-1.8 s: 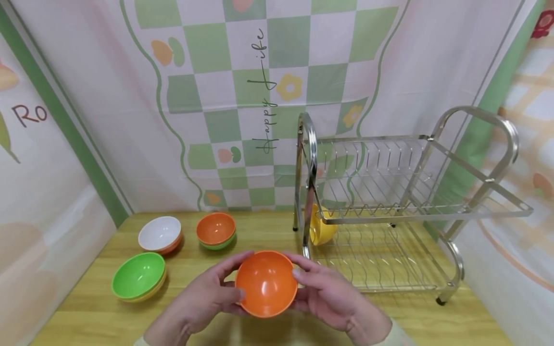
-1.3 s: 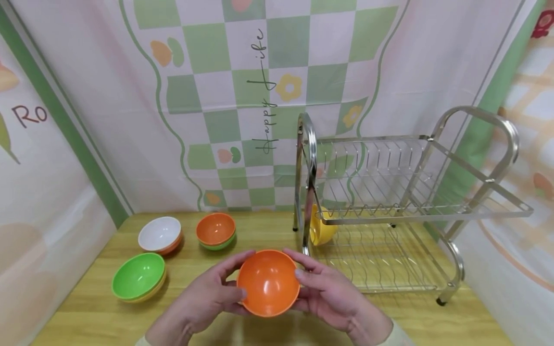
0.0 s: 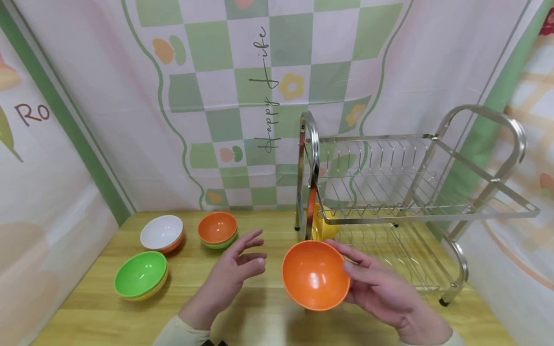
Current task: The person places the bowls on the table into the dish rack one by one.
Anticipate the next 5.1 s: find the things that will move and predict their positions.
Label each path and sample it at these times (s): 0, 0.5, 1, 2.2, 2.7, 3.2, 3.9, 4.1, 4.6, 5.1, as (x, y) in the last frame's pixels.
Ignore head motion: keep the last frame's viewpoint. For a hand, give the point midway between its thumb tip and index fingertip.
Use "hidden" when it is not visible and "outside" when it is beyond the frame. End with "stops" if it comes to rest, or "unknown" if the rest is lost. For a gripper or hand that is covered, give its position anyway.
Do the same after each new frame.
orange plastic bowl: (316, 275) (351, 260) (362, 249) (375, 229) (367, 227) (360, 225) (353, 225) (351, 224) (347, 225) (347, 224)
left hand: (276, 244) (306, 245) (320, 248) stops
right hand: (347, 254) (385, 246) (398, 237) (407, 219) unknown

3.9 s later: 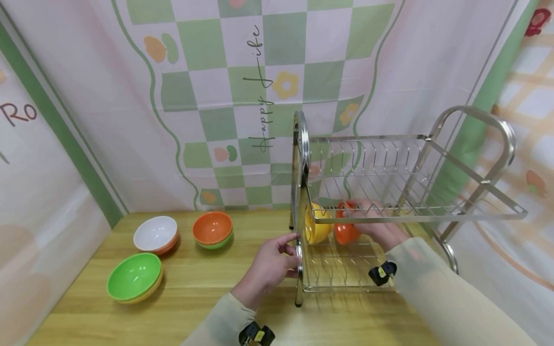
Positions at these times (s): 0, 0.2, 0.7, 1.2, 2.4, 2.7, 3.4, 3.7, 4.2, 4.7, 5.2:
left hand: (312, 246) (312, 245) (312, 245) (313, 245) (312, 245) (312, 246) (311, 244) (311, 245) (288, 232) (275, 235) (269, 239)
right hand: (357, 206) (353, 207) (347, 207) (348, 209) (365, 196) (372, 212) (361, 223) (353, 225) (332, 230) (313, 236) (307, 241)

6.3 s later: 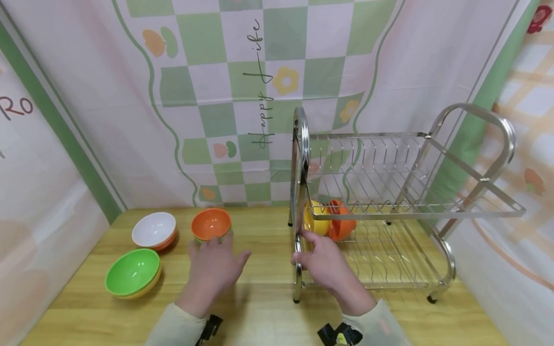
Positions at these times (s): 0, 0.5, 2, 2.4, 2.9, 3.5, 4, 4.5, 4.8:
green plastic bowl: (132, 272) (132, 272) (132, 272) (136, 271) (138, 270) (137, 269) (136, 268) (134, 255) (138, 249)
left hand: (252, 239) (173, 227) (127, 265) (129, 266) (128, 268) (127, 266) (125, 263) (131, 258) (130, 248)

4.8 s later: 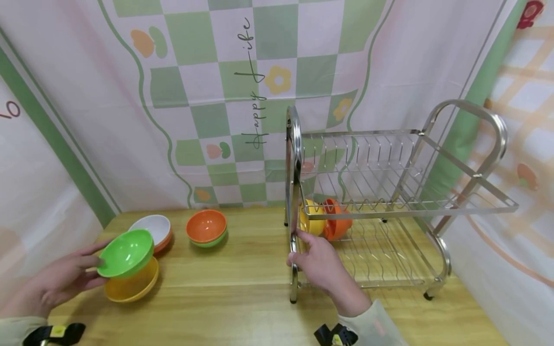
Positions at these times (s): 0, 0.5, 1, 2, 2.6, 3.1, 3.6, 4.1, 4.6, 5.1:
green plastic bowl: (126, 254) (136, 252) (153, 255) (211, 270) (240, 273) (252, 274) (257, 274) (259, 275) (262, 275) (266, 274)
left hand: (122, 252) (131, 248) (149, 250) (207, 258) (234, 259) (245, 260) (250, 260) (252, 260) stops
right hand: (304, 240) (304, 240) (304, 240) (304, 239) (303, 240) (304, 240) (303, 239) (304, 239) (314, 242) (318, 245)

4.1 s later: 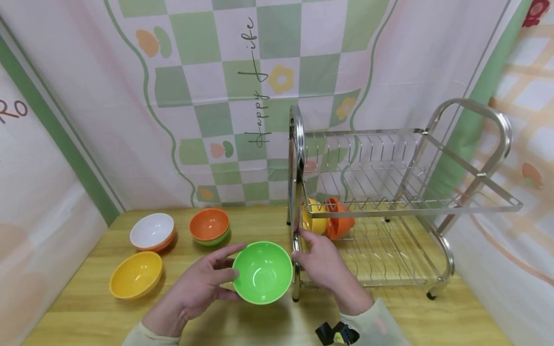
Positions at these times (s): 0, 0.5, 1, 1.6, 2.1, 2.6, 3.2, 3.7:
green plastic bowl: (262, 273) (264, 273) (269, 272) (276, 273) (281, 273) (285, 272) (308, 263) (344, 246)
left hand: (255, 258) (257, 258) (259, 257) (268, 258) (272, 258) (277, 258) (278, 244) (297, 241)
right hand: (306, 238) (316, 241) (320, 243) (317, 248) (311, 253) (315, 251) (339, 244) (376, 233)

